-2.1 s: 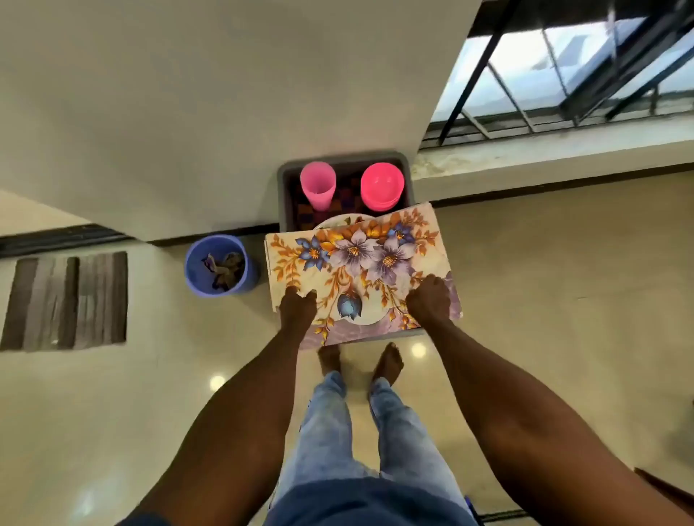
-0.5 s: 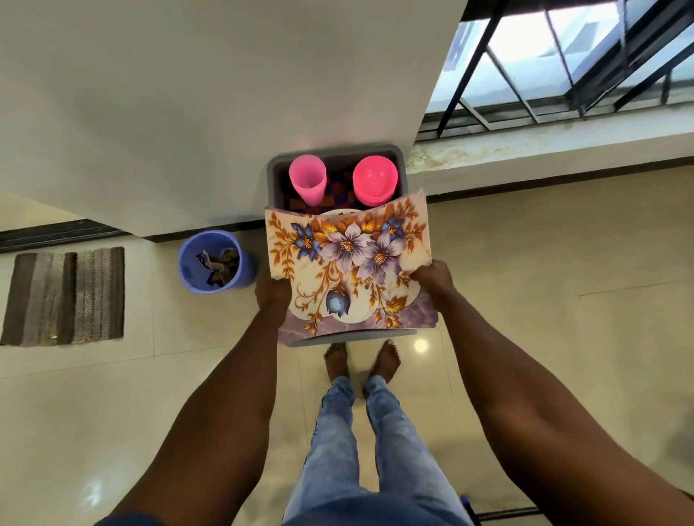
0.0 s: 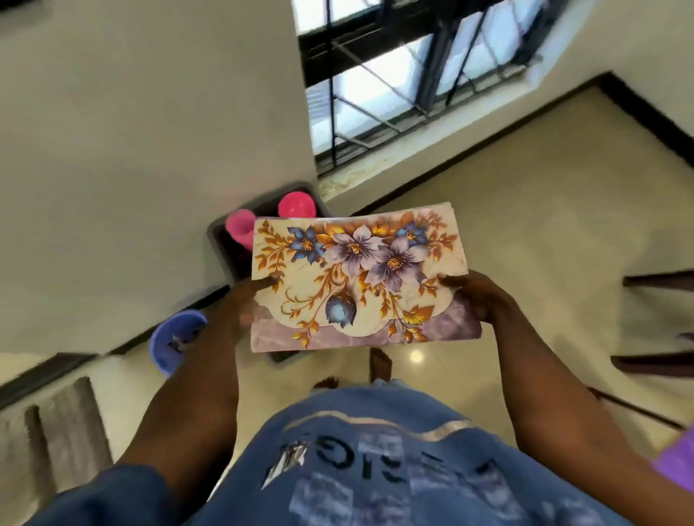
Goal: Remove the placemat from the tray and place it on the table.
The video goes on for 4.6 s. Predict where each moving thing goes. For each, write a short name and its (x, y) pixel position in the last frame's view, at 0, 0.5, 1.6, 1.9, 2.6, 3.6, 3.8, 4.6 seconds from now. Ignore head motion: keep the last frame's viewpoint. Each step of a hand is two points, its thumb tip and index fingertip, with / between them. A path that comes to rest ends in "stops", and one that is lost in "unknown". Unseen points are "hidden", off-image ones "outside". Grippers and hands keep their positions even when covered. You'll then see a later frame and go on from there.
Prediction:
floral placemat: (360, 280) (462, 352) outside outside outside outside outside outside
right hand: (436, 281)/(436, 277) (540, 435)/(535, 429) outside outside outside outside outside outside

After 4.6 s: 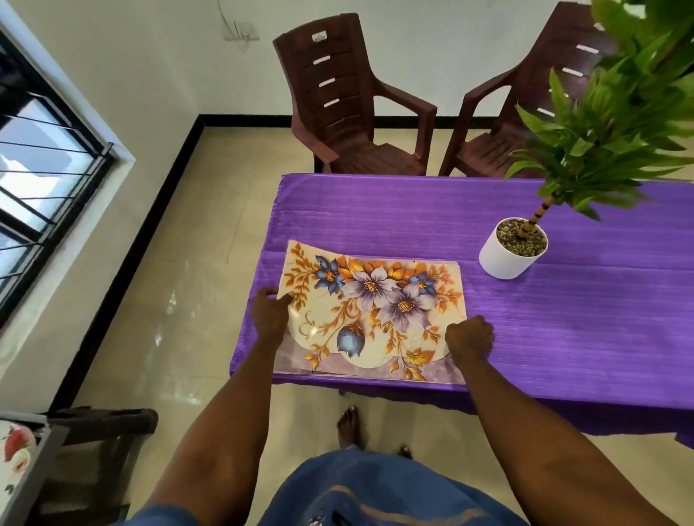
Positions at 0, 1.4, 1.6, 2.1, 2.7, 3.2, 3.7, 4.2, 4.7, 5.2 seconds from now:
floral placemat: (370, 316) (397, 332) (443, 344) (634, 375) (690, 333) (679, 328) (687, 332) (673, 329) (689, 331) outside
left hand: (292, 292)/(281, 291) (312, 311)/(313, 297) (356, 318)/(357, 299) (531, 333)/(524, 314) (597, 300)/(581, 290) (595, 314)/(575, 302) (604, 323)/(577, 314) (581, 330)/(571, 323) (590, 329)/(576, 323) (596, 333)/(580, 325)
right hand: (455, 327)/(475, 326) (490, 342)/(491, 335) (548, 370)/(545, 356) outside outside outside outside outside outside outside

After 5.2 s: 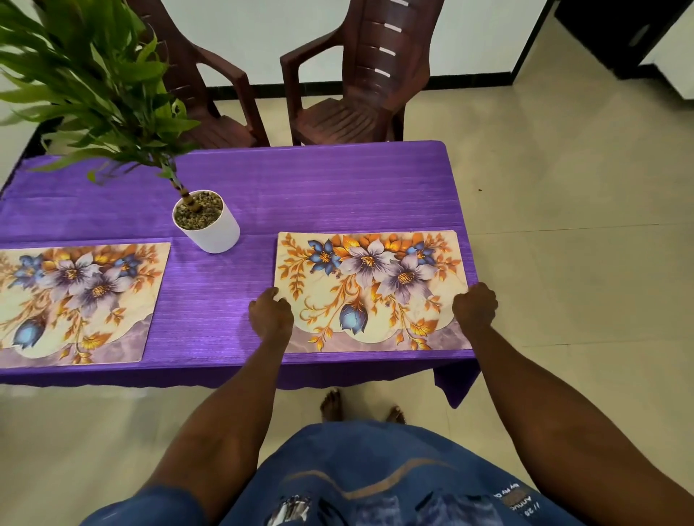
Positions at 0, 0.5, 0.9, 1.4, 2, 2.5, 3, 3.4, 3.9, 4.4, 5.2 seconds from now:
floral placemat: (372, 290) (348, 291) (348, 291) (352, 290) (363, 280) (353, 284) (291, 316) (185, 347) (32, 368) (33, 314) (30, 350)
left hand: (281, 298)/(274, 292) (261, 299)/(252, 295) (264, 297)/(258, 297) (261, 294)/(253, 298) (271, 289)/(261, 302) (258, 308)/(258, 300) (183, 355)/(187, 358) (75, 412)/(72, 411) outside outside outside
right hand: (462, 298)/(475, 294) (438, 299)/(447, 296) (428, 298)/(444, 297) (438, 292)/(450, 294) (453, 290)/(455, 284) (445, 287)/(445, 277) (383, 293)/(378, 286) (273, 303)/(277, 296) (145, 316)/(141, 323) (121, 286)/(143, 283) (118, 347)/(145, 347)

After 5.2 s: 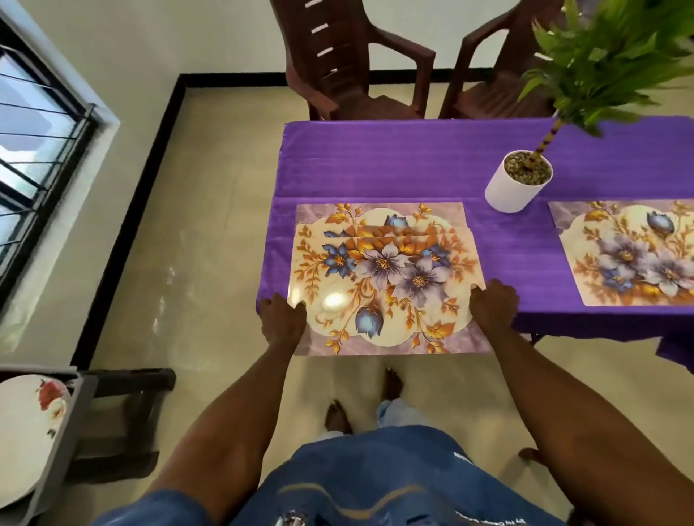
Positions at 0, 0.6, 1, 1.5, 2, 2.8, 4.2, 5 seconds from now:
floral placemat: (387, 289) (389, 292) (388, 299) (391, 294) (392, 286) (257, 197) (286, 77) (344, 99)
left hand: (301, 304)/(282, 304) (305, 297)/(295, 299) (312, 300)/(306, 296) (319, 300)/(314, 295) (324, 301)/(319, 293) (199, 245)/(202, 236) (255, 51)/(257, 51) (379, 63)/(384, 64)
right hand: (475, 288)/(492, 291) (470, 291)/(476, 292) (467, 290)/(473, 290) (471, 277)/(471, 275) (481, 261)/(478, 275) (351, 242)/(343, 245) (314, 104)/(322, 108) (313, 133)/(313, 134)

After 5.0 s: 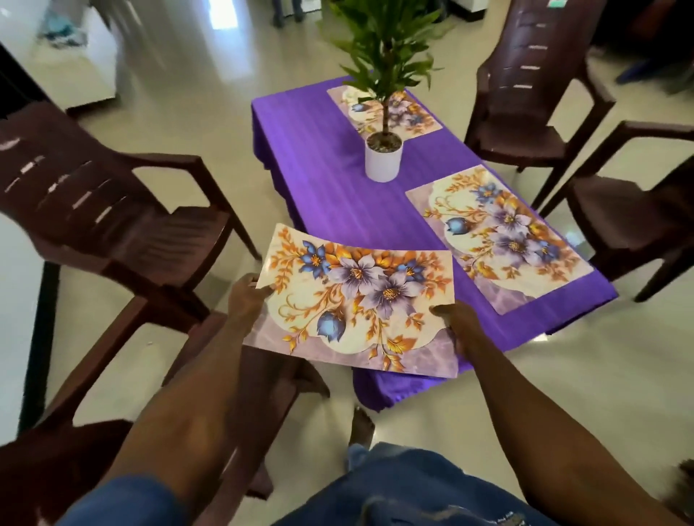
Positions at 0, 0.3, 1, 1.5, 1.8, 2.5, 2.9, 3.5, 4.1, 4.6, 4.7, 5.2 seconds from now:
floral placemat: (356, 304) (375, 280) (389, 269) (371, 246) (352, 238) (355, 238) (362, 240) (364, 239) (346, 220) (302, 163) (295, 150) (297, 131)
left hand: (276, 285)/(269, 285) (313, 240)/(307, 237) (338, 218)/(334, 213) (338, 202)/(334, 198) (326, 194)/(323, 188) (326, 191)/(326, 189) (335, 194)/(338, 189) (337, 196)/(338, 188) (317, 183)/(328, 179) (283, 134)/(292, 132) (276, 123)/(285, 121) (281, 105)/(287, 106)
right hand: (432, 312)/(436, 309) (437, 315)/(437, 311) (427, 323)/(440, 323) (408, 300)/(421, 312) (384, 301)/(398, 313) (360, 288)/(391, 303) (370, 295)/(396, 310) (370, 290)/(396, 305) (380, 268)/(394, 286) (335, 202)/(330, 206) (324, 184)/(319, 189) (318, 158)/(323, 165)

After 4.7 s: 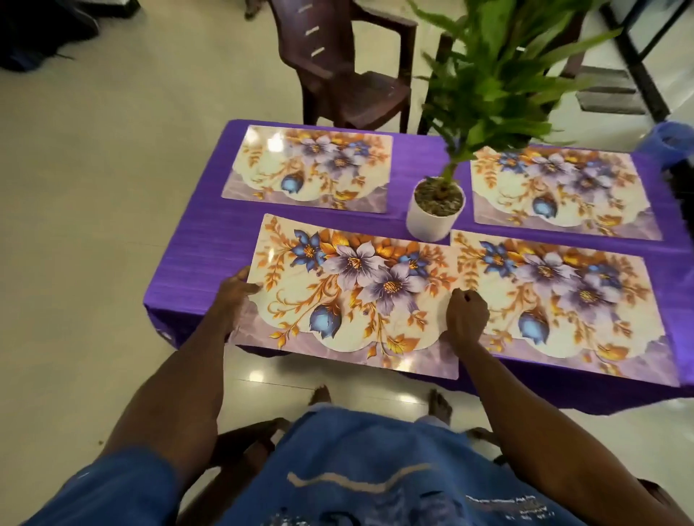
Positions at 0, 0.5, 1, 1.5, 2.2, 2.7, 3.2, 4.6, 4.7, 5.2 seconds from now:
floral placemat: (349, 293) (292, 268) (305, 269) (301, 269) (298, 266) (295, 266) (295, 265) (322, 267) stops
left hand: (263, 289)/(266, 274) (217, 260)/(218, 254) (231, 262)/(215, 256) (243, 272)/(231, 262) (241, 272)/(230, 257) (240, 274)/(228, 258) (239, 272)/(227, 256) (491, 323)/(484, 295) stops
right hand: (459, 293)/(453, 302) (391, 274)/(395, 274) (393, 280)/(408, 266) (376, 285)/(388, 269) (373, 286)/(387, 269) (372, 284)/(386, 265) (372, 283)/(386, 265) (605, 349)/(612, 329) (607, 347)/(615, 327) (605, 342)/(616, 321)

